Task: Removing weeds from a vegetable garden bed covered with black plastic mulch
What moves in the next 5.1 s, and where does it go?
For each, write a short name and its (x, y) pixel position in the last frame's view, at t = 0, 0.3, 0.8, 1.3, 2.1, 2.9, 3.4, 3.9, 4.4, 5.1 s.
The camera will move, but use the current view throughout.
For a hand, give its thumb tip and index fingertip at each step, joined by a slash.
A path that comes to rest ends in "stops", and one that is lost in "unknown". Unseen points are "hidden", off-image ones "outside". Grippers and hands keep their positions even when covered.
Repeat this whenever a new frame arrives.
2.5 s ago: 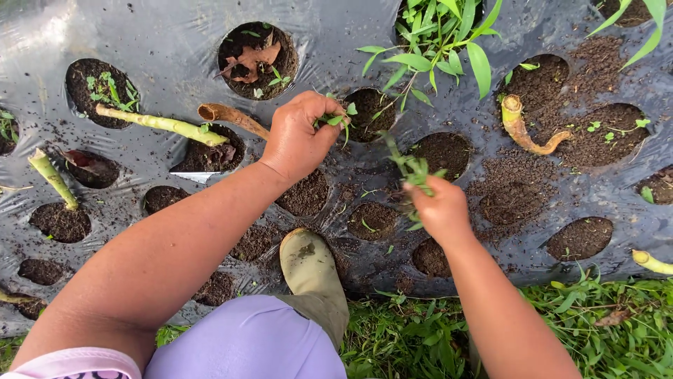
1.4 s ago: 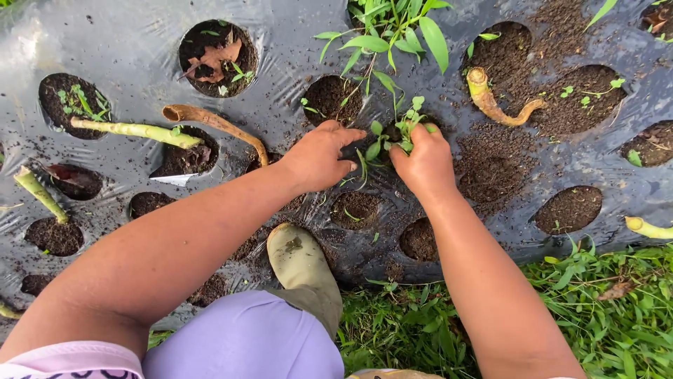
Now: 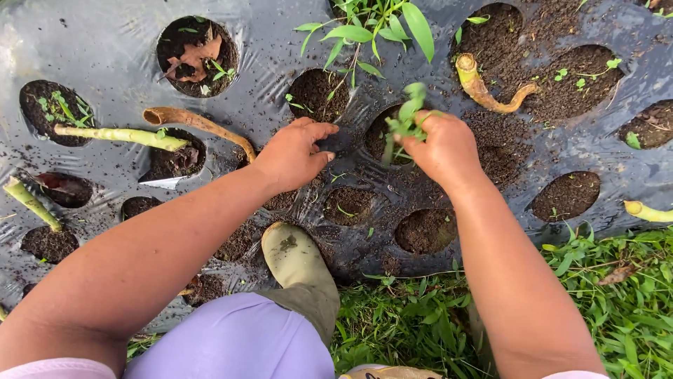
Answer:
bunch of small green weed seedlings: (406, 118) (369, 145) (432, 136) (559, 74) (551, 70) hidden hidden hidden hidden hidden
left hand: (329, 157)/(333, 132) (335, 154)/(341, 129) (349, 154)/(355, 126) (362, 165)/(366, 137) (371, 165)/(376, 139) (644, 227)/(662, 192) outside outside outside outside
right hand: (406, 139)/(408, 124) (381, 162)/(377, 135) (438, 157)/(435, 136) (570, 100)/(580, 75) (565, 100)/(562, 102) outside outside outside outside outside

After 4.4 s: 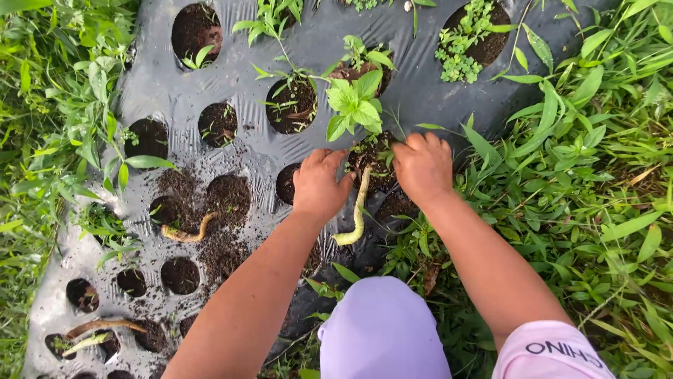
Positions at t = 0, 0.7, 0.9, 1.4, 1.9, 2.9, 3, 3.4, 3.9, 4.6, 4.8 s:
left hand: (350, 176)/(344, 154) (352, 163)/(349, 143) (345, 167)/(343, 144) (343, 174)/(343, 148) (355, 178)/(356, 161) (298, 157)/(288, 140) (304, 163)/(290, 139) (306, 168)/(289, 138) (300, 133)/(301, 139) (279, 118)/(274, 117) (281, 112)/(278, 117)
right hand: (397, 157)/(397, 147) (382, 142)/(374, 136) (389, 153)/(387, 141) (373, 152)/(368, 145) (387, 176)/(385, 172) (354, 169)/(346, 164) (347, 154)/(342, 146) (316, 115)/(317, 108) (321, 98)/(330, 83) (316, 100)/(318, 97) (314, 105)/(321, 110)

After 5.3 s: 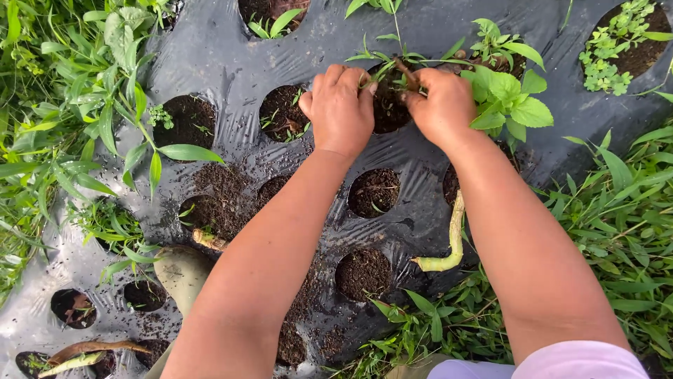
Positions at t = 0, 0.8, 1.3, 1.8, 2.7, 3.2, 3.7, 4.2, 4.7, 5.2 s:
bunch of thin grassy weeds: (389, 65) (389, 63) (390, 71) (392, 63) (384, 51) (407, 39) (362, 97) (346, 100) outside (635, 167)
left hand: (365, 91)/(365, 85) (357, 108)/(353, 104) (362, 109)/(356, 104) (364, 116)/(354, 115) (363, 117)/(355, 114) (361, 117)/(356, 113) (355, 117)/(352, 111) (343, 126)/(344, 107) (421, 137)/(424, 111) (451, 155)/(441, 129)
right hand: (403, 98)/(404, 92) (396, 70)/(414, 47) (417, 80)/(406, 66) (408, 86)/(409, 65) (388, 79)/(397, 66) (409, 69)/(409, 64) (378, 103)/(378, 97) (370, 117)/(363, 100) outside (627, 198)/(635, 167)

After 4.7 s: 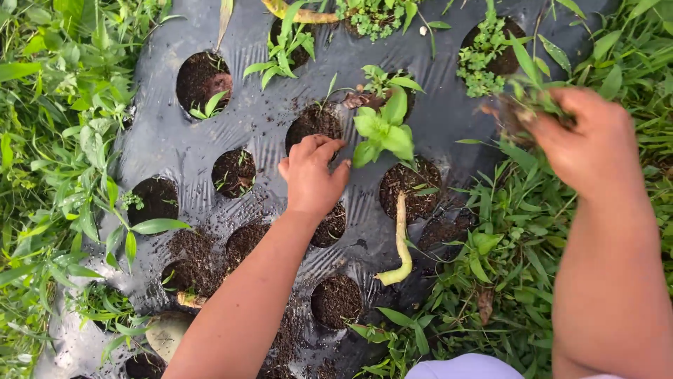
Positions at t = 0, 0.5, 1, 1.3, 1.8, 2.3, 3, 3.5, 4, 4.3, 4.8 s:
broad-leaved light green weed: (383, 130) (383, 130) (371, 124) (390, 125) (413, 130) (547, 65) (395, 38) (317, 103) (332, 113) (403, 132) (524, 91)
bunch of thin grassy weeds: (531, 103) (514, 149) hidden hidden hidden hidden hidden hidden hidden hidden hidden
dried brown leaf: (357, 99) (357, 99) (357, 99) (357, 99) (363, 99) (394, 38) hidden hidden hidden hidden hidden
left hand: (345, 165)/(342, 144) (377, 173)/(365, 154) (394, 190)/(374, 155) (394, 193)/(374, 156) (397, 188)/(375, 155) (398, 186)/(375, 150) (398, 191)/(377, 152) (397, 193)/(377, 153) (395, 197)/(377, 157) (397, 200)/(377, 158) (398, 193)/(378, 151)
right hand: (528, 123)/(523, 107) (523, 176)/(523, 149) (388, 132)/(385, 121) (396, 136)/(396, 117) (421, 134)/(425, 121) (573, 87)/(568, 95) (412, 61)/(414, 33) (342, 112)/(348, 85) (364, 122)/(367, 104) (433, 144)/(433, 132) (523, 102)/(534, 85)

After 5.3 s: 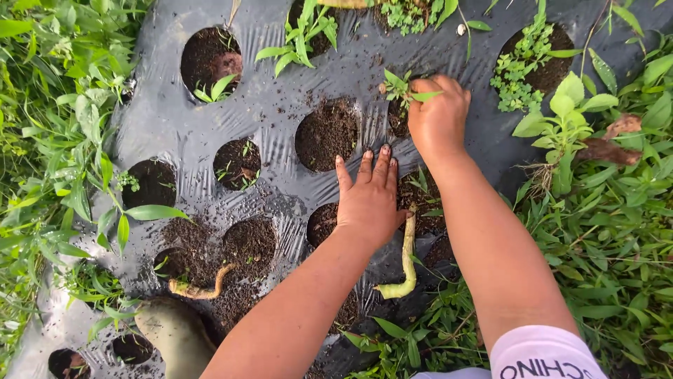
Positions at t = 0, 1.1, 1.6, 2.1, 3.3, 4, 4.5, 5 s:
small weed with pointed leaves: (404, 88) (396, 80) (439, 99) (435, 96) (427, 99) (428, 100) (428, 97) (507, 85)
grass weed clump with long leaves: (301, 39) (301, 39) (301, 39) (321, 21) outside (337, 3) (347, 15) (419, 67)
left hand: (411, 208)/(393, 160) (409, 212)/(394, 160) (314, 101)/(307, 91) (302, 57)/(306, 41) outside (321, 39)/(317, 38) (328, 31)/(328, 36) (419, 76)/(411, 84)
right hand: (417, 100)/(413, 86) (395, 96)/(406, 82) (432, 100)/(439, 93) (427, 100)/(434, 90) (423, 101)/(430, 93) (420, 105)/(430, 94) (420, 106)/(426, 96) (475, 86)/(487, 80)

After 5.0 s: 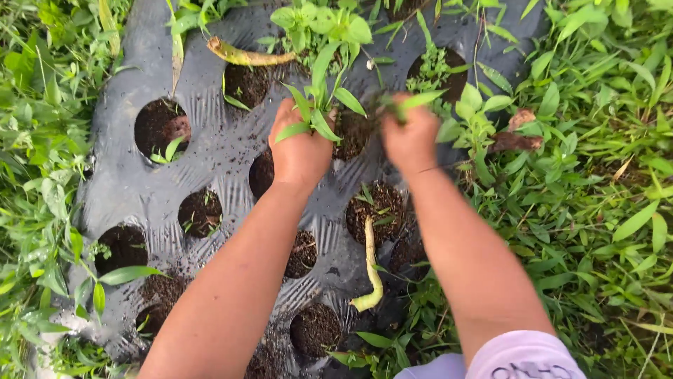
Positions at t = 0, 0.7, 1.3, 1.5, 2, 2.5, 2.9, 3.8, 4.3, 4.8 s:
grass weed clump with long leaves: (318, 105) (342, 163) (345, 170) (351, 170) (346, 171) (357, 167) (356, 163) (344, 62) (404, 44) (436, 74)
clover-like weed with tiny leaves: (431, 74) (426, 76) (441, 75) (434, 71) (427, 62) (424, 55) (467, 51) (472, 119) (481, 104) (442, 97)
left hand: (326, 110)/(322, 118) (352, 172)/(348, 173) (354, 177)/(350, 180) (356, 179)/(352, 183) (349, 183)/(336, 176) (359, 177)/(343, 175) (359, 176)/(345, 166) (371, 92)/(326, 74) (372, 72)/(371, 75) (407, 93)/(410, 86)
right hand: (382, 108)/(390, 102) (406, 117)/(424, 92) (472, 57)/(486, 59) (428, 85)/(459, 51) (436, 80)/(439, 61) (414, 64)/(434, 59) (458, 55)/(452, 46) (461, 135)/(465, 117) (470, 117)/(484, 96) (435, 114)/(440, 108)

